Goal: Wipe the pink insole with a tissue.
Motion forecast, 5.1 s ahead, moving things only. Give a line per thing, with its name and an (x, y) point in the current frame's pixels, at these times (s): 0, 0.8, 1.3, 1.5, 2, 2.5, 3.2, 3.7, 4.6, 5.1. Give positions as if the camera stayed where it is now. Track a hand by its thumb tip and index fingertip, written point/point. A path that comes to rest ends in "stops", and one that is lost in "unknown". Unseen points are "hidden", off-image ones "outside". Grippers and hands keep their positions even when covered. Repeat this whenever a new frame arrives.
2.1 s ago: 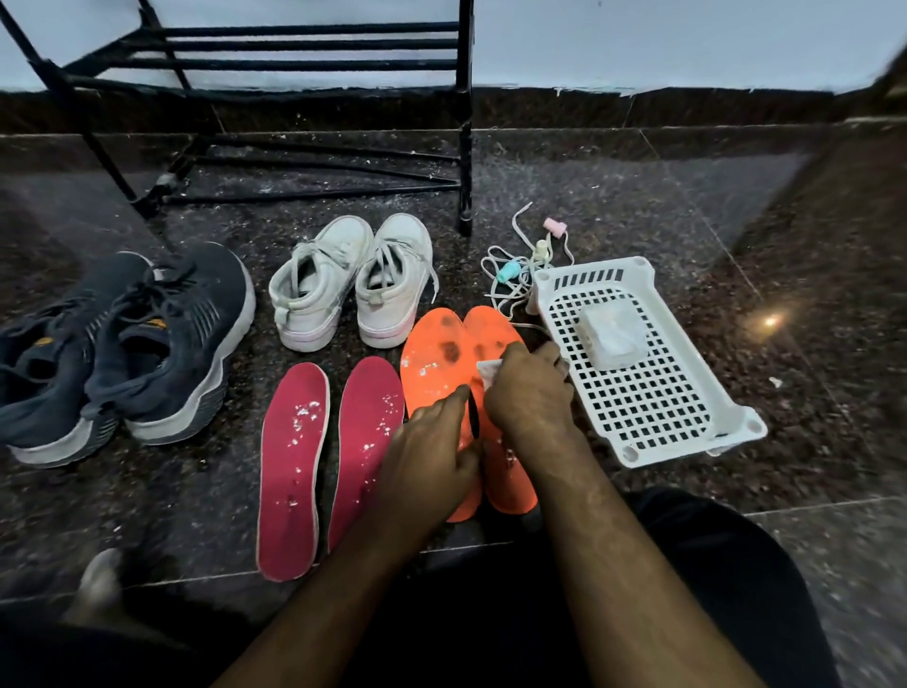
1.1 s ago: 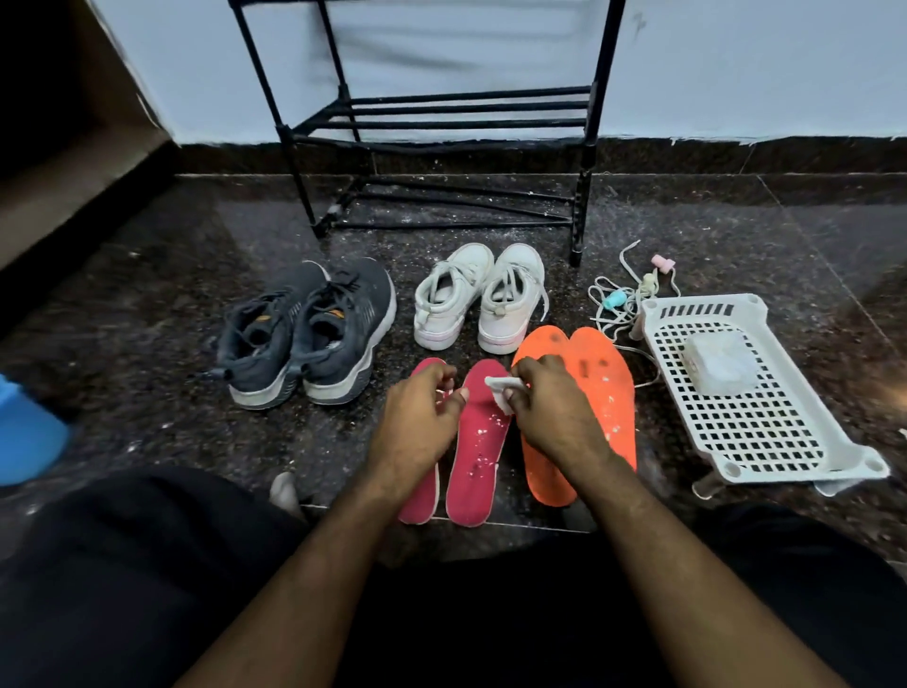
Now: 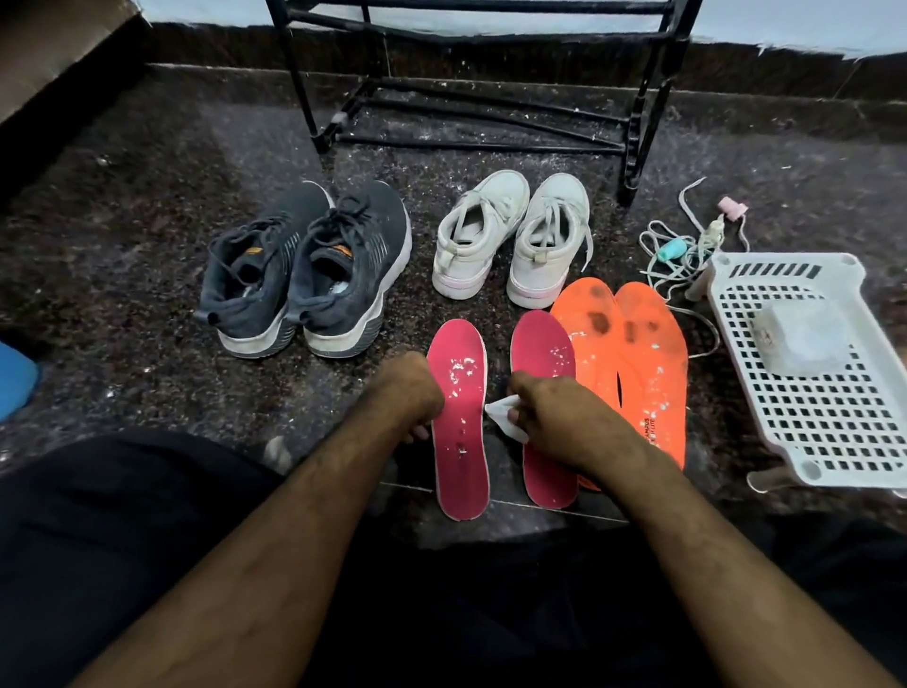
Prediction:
white tissue: (505, 416) (494, 343) (484, 345) (496, 353) (479, 373) (480, 357) (469, 393) (474, 401) (481, 363) (478, 390)
pink insole: (459, 418) (468, 430) (471, 431) (468, 435) (463, 441) (471, 443) (471, 443) (478, 443) (473, 417) (474, 432)
pink insole: (546, 409) (528, 417) stops
left hand: (425, 408)/(424, 413) (447, 385)/(422, 375) (449, 375)/(456, 356) (443, 376)/(460, 357) (455, 398)/(471, 353) (439, 406)/(460, 350) (450, 405)/(455, 344) (447, 415)/(450, 345) (451, 366)/(445, 319) (448, 385)/(451, 338)
right hand: (510, 407)/(516, 398) (512, 340)/(487, 336) (488, 344)/(485, 351) (503, 366)/(488, 341) (479, 387)/(467, 377) (488, 361)/(482, 357) (463, 395)/(459, 396) (470, 404)/(460, 402) (475, 374)/(475, 373) (473, 398)/(462, 396)

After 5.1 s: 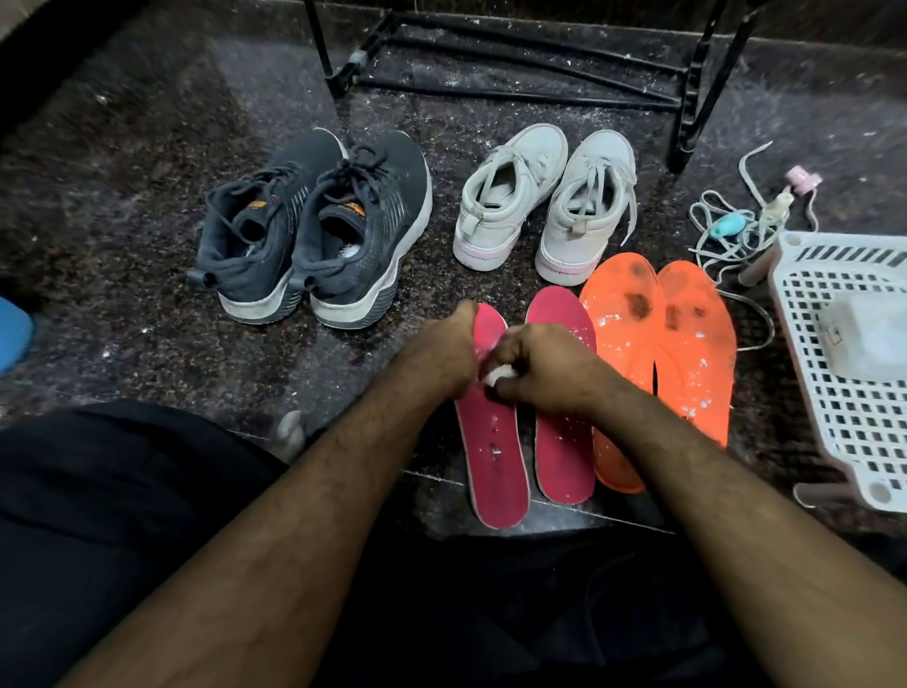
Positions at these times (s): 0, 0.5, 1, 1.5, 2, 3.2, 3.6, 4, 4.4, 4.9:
white tissue: (499, 374) (500, 343) (484, 391) (510, 326) hidden (487, 357) (485, 338) (489, 363) (492, 390) (523, 307)
left hand: (465, 367)/(471, 315) (476, 390)/(479, 330) (474, 395)/(485, 320) (481, 387)/(503, 321) (468, 391)/(488, 317) (471, 418)/(486, 327) (471, 397)/(483, 327) (470, 399)/(485, 324) (469, 401)/(486, 323) (471, 399)/(491, 316)
right hand: (493, 383)/(480, 380) (495, 348)/(494, 344) (484, 393)/(494, 404) (509, 336)/(508, 316) (489, 381)/(484, 381) (489, 362)/(486, 357) (497, 348)/(489, 335) (501, 371)/(494, 370) (499, 393)/(492, 391) (527, 317)/(527, 315)

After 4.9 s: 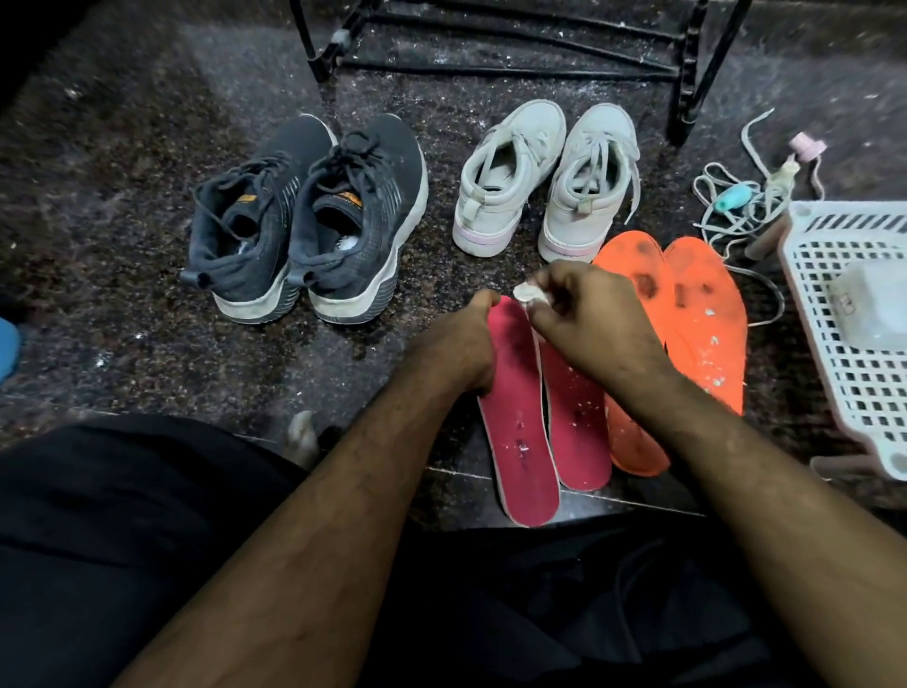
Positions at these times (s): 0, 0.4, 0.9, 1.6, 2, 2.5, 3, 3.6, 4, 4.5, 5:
white tissue: (530, 294) (502, 341) (532, 296) (525, 378) (518, 387) (525, 375) (545, 320) (575, 316) (589, 267) (592, 281) (646, 248)
pink insole: (514, 411) (503, 405) (497, 344) (503, 432) (509, 430) (511, 427) (514, 375) (525, 387) (550, 338) (567, 341) (580, 350)
left hand: (481, 389)/(496, 304) (473, 371)/(485, 284) (505, 316)/(491, 314) (503, 411)/(490, 393) (516, 423)/(490, 409) (496, 403)/(474, 374) (516, 357)/(520, 312) (541, 280)/(583, 319) (545, 219)/(629, 277) (584, 230)/(640, 297) (592, 242)/(653, 308)
right hand: (534, 303)/(535, 301) (507, 352)/(501, 349) (522, 303)/(525, 301) (511, 389)/(521, 384) (516, 393)/(525, 388) (528, 376)/(534, 363) (544, 334)/(546, 324) (567, 327)/(572, 315) (610, 277)/(594, 253) (595, 292)/(591, 280) (649, 257)/(659, 258)

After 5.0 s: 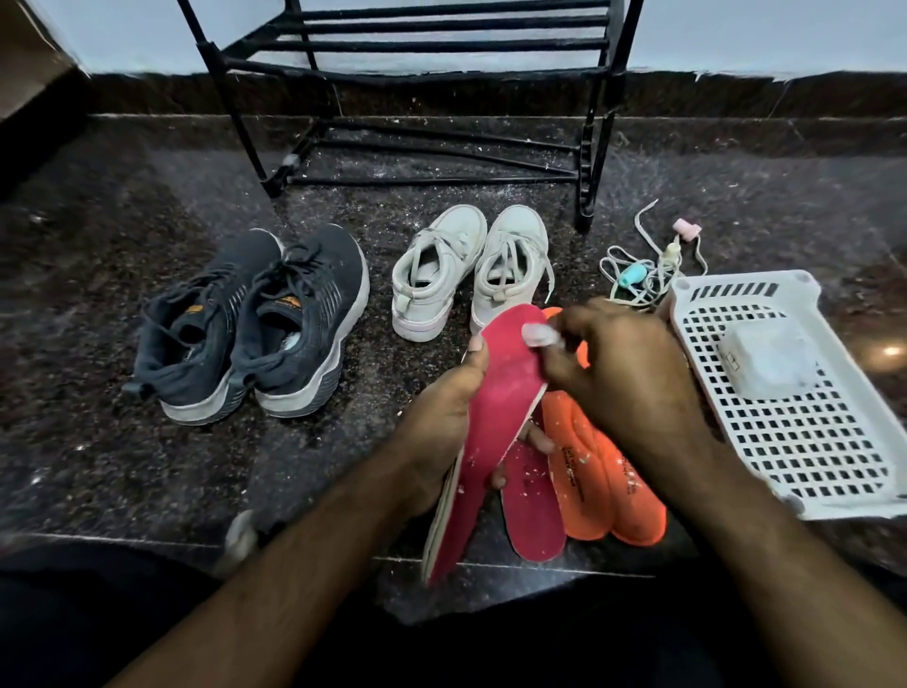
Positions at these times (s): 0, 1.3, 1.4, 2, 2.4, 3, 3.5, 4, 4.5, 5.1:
white tissue: (540, 335) (514, 378) (541, 342) (513, 368) (519, 371) (506, 382) (460, 388) (447, 446) (452, 416) (458, 397)
pink insole: (489, 430) (487, 438) (485, 437) (489, 445) (490, 442) (484, 436) (462, 433) (440, 414) (423, 393) (436, 398)
left hand: (486, 336)/(548, 387) (492, 346)/(543, 394) (493, 343)/(537, 387) (499, 351)/(547, 391) (499, 351)/(545, 395) (487, 340)/(533, 383) (459, 346)/(517, 373) (421, 325)/(486, 367) (389, 311)/(460, 345) (408, 313)/(474, 355)
right hand: (542, 343)/(553, 342) (517, 395)/(511, 378) (542, 353)/(541, 340) (508, 382)/(509, 373) (517, 386)/(517, 371) (507, 393)/(509, 387) (473, 402)/(463, 394) (447, 457)/(426, 449) (449, 425)/(436, 416) (458, 415)/(440, 396)

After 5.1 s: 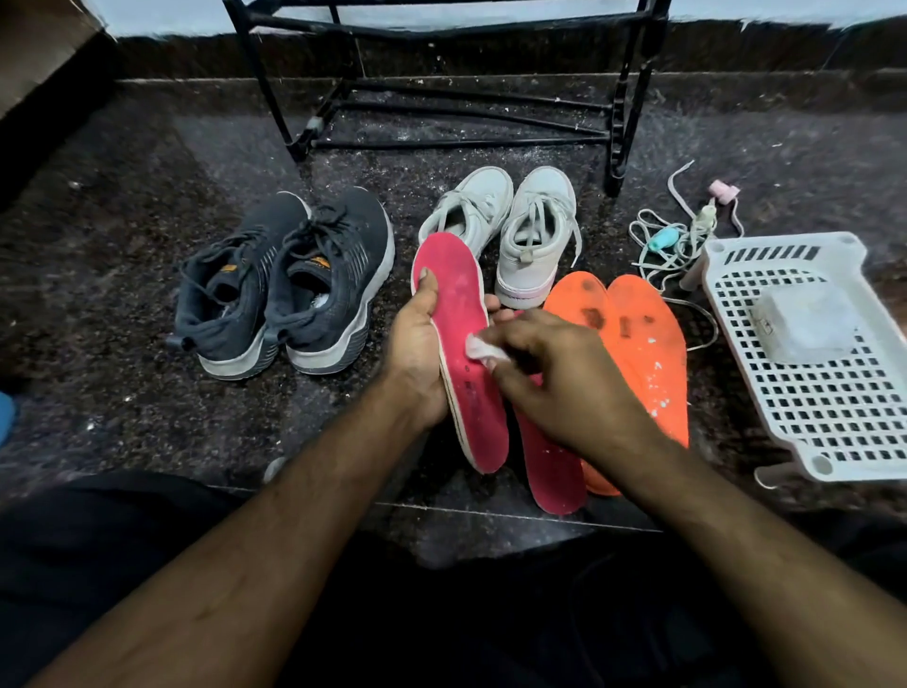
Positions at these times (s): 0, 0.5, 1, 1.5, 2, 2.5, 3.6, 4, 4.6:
white tissue: (485, 350) (471, 351) (493, 358) (480, 343) (450, 375) (467, 382) (487, 331) (456, 405) (477, 362)
pink insole: (462, 353) (471, 360) (464, 358) (474, 344) (459, 353) (454, 335) (466, 341) (457, 345) (487, 374)
left hand: (436, 269)/(501, 311) (459, 278)/(523, 318) (465, 265)/(511, 311) (462, 264)/(529, 305) (444, 271)/(505, 310) (453, 269)/(508, 289) (453, 262)/(512, 292) (438, 260)/(498, 290) (477, 282)/(546, 317)
right hand: (484, 368)/(467, 349) (484, 366)/(465, 345) (500, 366)/(488, 339) (485, 348)/(480, 335) (467, 392)/(445, 377) (484, 377)/(461, 373) (501, 337)/(485, 317) (453, 396)/(455, 407) (484, 372)/(483, 363)

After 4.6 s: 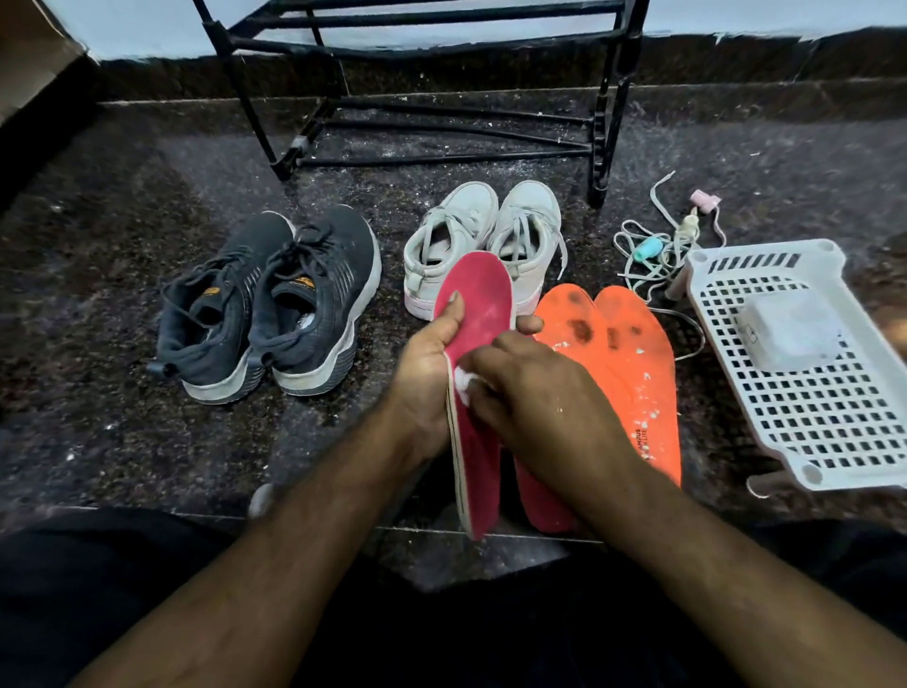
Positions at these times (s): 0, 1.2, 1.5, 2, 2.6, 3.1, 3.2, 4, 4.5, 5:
white tissue: (463, 382) (509, 311) (503, 356) (536, 323) (502, 363) (521, 323) (507, 342) (495, 366) (498, 389) (538, 328)
pink insole: (475, 393) (493, 423) (493, 426) (492, 433) (484, 438) (489, 436) stops
left hand: (462, 300)/(532, 334) (497, 318)/(556, 370) (501, 321)/(553, 373) (504, 326)/(557, 367) (488, 322)/(559, 383) (484, 320)/(553, 361) (482, 318)/(552, 367) (486, 316)/(552, 377) (502, 326)/(544, 379) (495, 328)/(551, 383)
right hand: (471, 391)/(469, 382) (520, 325)/(524, 318) (513, 369)/(515, 360) (550, 336)/(547, 327) (505, 382)/(508, 367) (531, 333)/(531, 315) (521, 356)/(517, 340) (513, 376)/(509, 365) (509, 402)/(506, 388) (547, 334)/(547, 326)

